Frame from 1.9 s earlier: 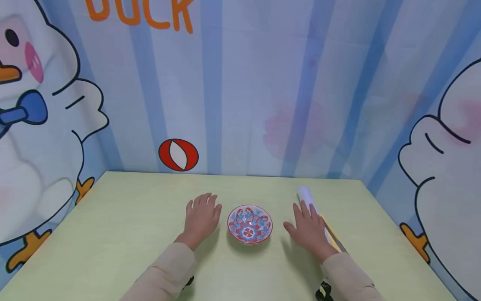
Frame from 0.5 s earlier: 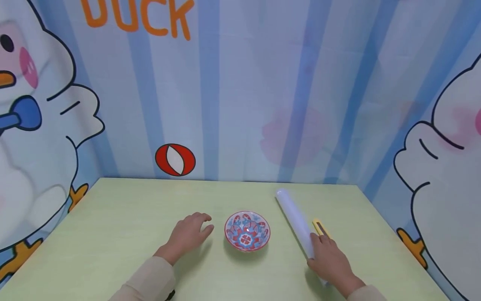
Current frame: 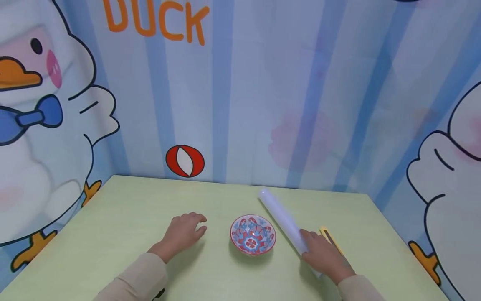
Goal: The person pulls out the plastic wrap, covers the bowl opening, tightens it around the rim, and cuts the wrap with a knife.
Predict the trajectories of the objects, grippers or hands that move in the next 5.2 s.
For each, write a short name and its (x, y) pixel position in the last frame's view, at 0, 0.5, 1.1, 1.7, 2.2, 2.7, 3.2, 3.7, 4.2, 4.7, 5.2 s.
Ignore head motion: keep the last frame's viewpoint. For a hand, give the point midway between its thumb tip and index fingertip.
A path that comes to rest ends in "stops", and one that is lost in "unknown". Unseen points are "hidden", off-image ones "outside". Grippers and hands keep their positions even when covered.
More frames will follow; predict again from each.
roll of plastic wrap: (290, 228) (271, 221) (255, 215) (251, 217) stops
left hand: (209, 220) (207, 217) (220, 205) (218, 207) (215, 209) (215, 210) (217, 198) (217, 192) stops
right hand: (298, 234) (284, 227) (280, 217) (278, 214) (282, 215) (281, 215) (282, 214) (276, 211) (270, 212) (272, 208) (270, 205)

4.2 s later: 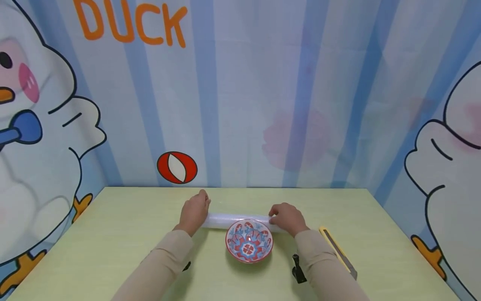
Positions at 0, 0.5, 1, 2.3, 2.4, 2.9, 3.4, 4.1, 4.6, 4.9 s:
left hand: (211, 198) (210, 199) (209, 196) (206, 197) (206, 197) (208, 191) (207, 191) (208, 186) (208, 181) (208, 179)
right hand: (267, 214) (269, 210) (266, 207) (281, 208) (281, 207) (282, 204) (282, 202) (284, 198) (286, 194) (287, 191)

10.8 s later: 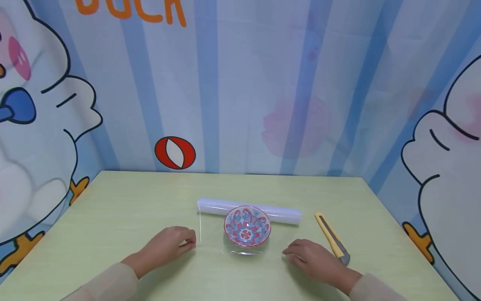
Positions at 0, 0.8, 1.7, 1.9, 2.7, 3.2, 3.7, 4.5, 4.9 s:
left hand: (198, 239) (212, 224) (219, 210) (223, 213) (226, 216) (234, 230) (227, 226) (241, 222) (243, 218)
right hand: (281, 247) (270, 233) (271, 220) (269, 222) (268, 222) (262, 231) (265, 229) (282, 209) (277, 212)

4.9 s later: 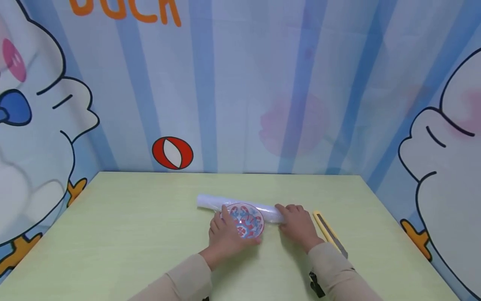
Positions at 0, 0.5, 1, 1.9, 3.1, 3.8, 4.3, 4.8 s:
roll of plastic wrap: (247, 209) (251, 212) (253, 215) (260, 231) (261, 235) stops
left hand: (241, 217) (237, 217) (226, 220) (224, 219) (230, 216) stops
right hand: (275, 211) (278, 220) (275, 233) (263, 261) (263, 217) stops

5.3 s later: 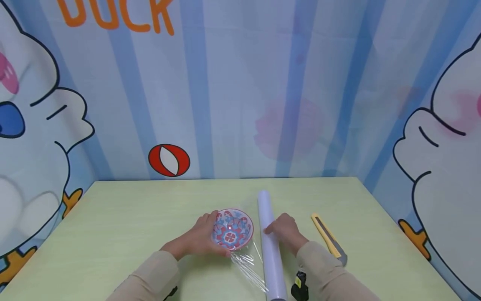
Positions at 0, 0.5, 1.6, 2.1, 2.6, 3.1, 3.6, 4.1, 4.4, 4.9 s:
roll of plastic wrap: (270, 240) (268, 240) (279, 241) stops
yellow utility knife: (329, 239) (329, 239) (329, 239) (329, 239) (328, 238) (326, 238) (313, 219) (299, 209) (298, 211) (299, 216)
right hand: (268, 223) (266, 224) (276, 225) (281, 220) (326, 233) (325, 236) (306, 219) (290, 211) stops

